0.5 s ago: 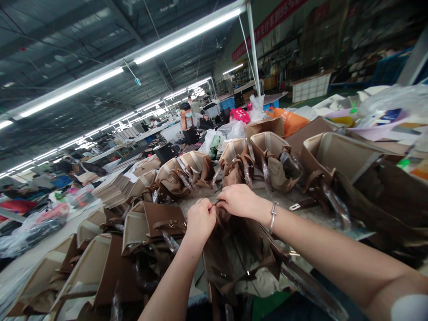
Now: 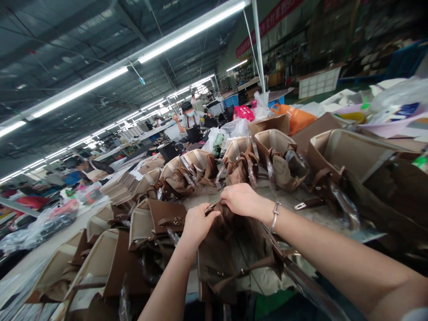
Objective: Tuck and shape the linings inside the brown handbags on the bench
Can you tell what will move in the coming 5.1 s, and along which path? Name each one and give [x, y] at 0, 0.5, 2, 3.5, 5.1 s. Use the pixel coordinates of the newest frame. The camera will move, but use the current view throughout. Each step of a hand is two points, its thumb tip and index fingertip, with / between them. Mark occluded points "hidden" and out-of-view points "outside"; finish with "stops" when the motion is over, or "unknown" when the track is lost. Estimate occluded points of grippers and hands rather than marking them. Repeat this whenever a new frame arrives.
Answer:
left hand: [218, 212]/[215, 209] [217, 211]/[218, 208] [214, 207]/[216, 215] [211, 213]/[212, 198] [215, 210]/[214, 210]
right hand: [223, 201]/[227, 202] [223, 201]/[227, 203] [219, 204]/[220, 204] [246, 203]/[235, 198] [267, 221]/[254, 219]

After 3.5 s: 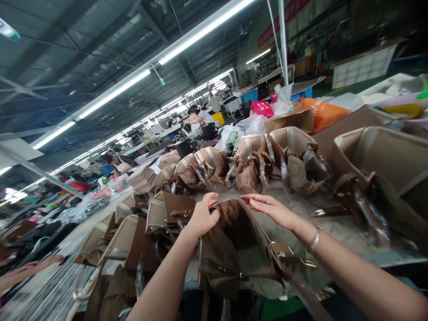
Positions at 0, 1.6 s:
left hand: [216, 209]/[219, 195] [220, 207]/[220, 207]
right hand: [251, 203]/[242, 198] [272, 224]/[260, 220]

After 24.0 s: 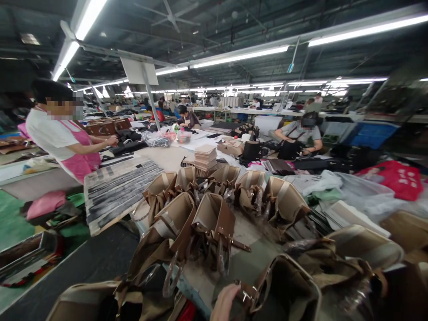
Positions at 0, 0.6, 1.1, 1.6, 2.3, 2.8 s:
brown handbag with olive lining: [284, 294] [284, 294] [276, 306] [276, 307] outside outside

